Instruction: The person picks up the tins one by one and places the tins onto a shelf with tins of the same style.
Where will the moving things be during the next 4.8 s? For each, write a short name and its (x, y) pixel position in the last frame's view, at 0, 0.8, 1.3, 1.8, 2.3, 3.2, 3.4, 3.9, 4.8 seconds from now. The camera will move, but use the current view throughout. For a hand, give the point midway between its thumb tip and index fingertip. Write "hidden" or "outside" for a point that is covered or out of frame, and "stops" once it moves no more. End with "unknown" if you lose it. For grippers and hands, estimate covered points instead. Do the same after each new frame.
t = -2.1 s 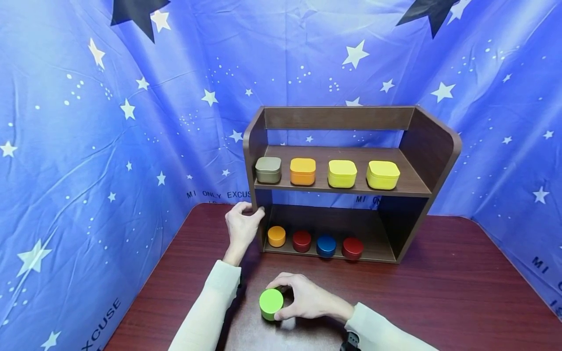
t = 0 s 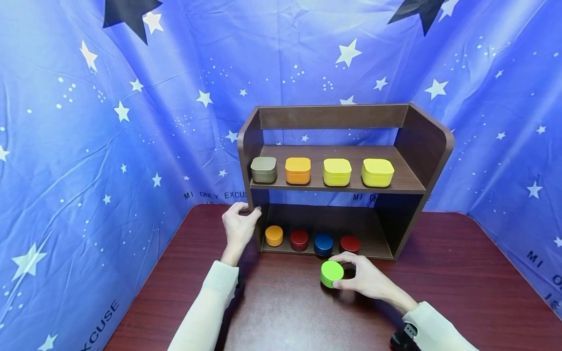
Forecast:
round lime green tin: (332, 274) (353, 267) (360, 261) (367, 258) (371, 255) (370, 247) stops
right hand: (335, 276) (356, 268) (364, 262) (372, 259) (375, 256) (375, 248) stops

